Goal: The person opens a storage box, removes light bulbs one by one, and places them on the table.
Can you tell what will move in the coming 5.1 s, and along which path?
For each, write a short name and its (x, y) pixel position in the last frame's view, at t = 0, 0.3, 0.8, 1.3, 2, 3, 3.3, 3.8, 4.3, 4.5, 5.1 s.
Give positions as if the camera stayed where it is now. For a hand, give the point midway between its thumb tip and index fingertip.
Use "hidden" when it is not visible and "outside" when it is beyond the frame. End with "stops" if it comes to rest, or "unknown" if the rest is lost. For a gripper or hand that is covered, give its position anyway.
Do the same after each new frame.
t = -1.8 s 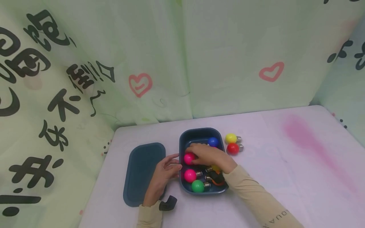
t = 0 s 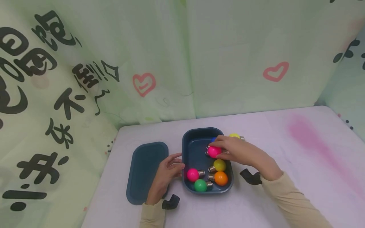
pink light bulb: (214, 151) (220, 151) (229, 150) (235, 150) (239, 157) stops
right hand: (218, 155) (222, 154) (233, 154) (238, 153) (241, 159) (242, 160) (243, 159) (238, 158) (227, 156) (222, 157) (211, 161)

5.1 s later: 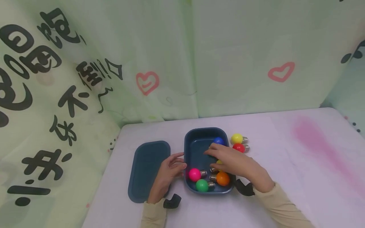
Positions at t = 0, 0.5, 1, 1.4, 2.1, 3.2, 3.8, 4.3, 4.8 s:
pink light bulb: (196, 175) (196, 175) (196, 175) (194, 175) (195, 172) (204, 167) (215, 164) (224, 164) (234, 164)
right hand: (213, 161) (205, 164) (199, 167) (197, 170) (198, 171) (207, 166) (218, 165) (227, 166) (237, 166)

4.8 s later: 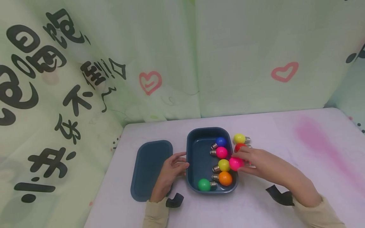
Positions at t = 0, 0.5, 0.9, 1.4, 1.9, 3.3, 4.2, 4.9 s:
pink light bulb: (236, 163) (244, 166) (248, 169) (247, 172) (247, 172) hidden (247, 172) (247, 172)
right hand: (240, 166) (247, 168) (250, 172) (250, 175) (251, 174) (218, 174) (210, 179) (205, 181)

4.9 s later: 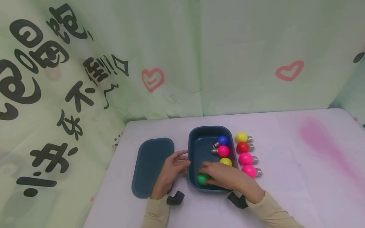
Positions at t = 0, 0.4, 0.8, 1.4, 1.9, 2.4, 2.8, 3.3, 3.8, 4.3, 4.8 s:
green light bulb: (203, 179) (202, 178) (206, 178) (219, 176) (231, 175) (240, 175) (246, 175) (251, 181) (252, 184) (252, 186) (251, 188)
right hand: (206, 180) (205, 179) (209, 180) (223, 179) (234, 179) (242, 179) (248, 180) (253, 186) (253, 188) (254, 187) (250, 182)

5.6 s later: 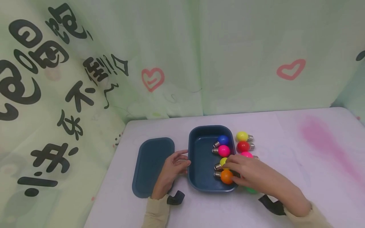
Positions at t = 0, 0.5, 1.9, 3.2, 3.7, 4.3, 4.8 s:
orange light bulb: (226, 177) (225, 177) (223, 178) (236, 164) (249, 156) (257, 148) (263, 144)
right hand: (232, 175) (225, 177) (224, 181) (236, 168) (248, 162) (255, 154) (261, 149)

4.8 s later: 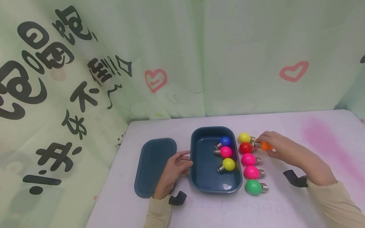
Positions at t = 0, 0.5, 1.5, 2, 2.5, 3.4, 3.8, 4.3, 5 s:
right hand: (263, 151) (265, 149) (266, 148) (266, 148) (261, 147) (246, 151) (239, 153) (232, 159) (228, 165)

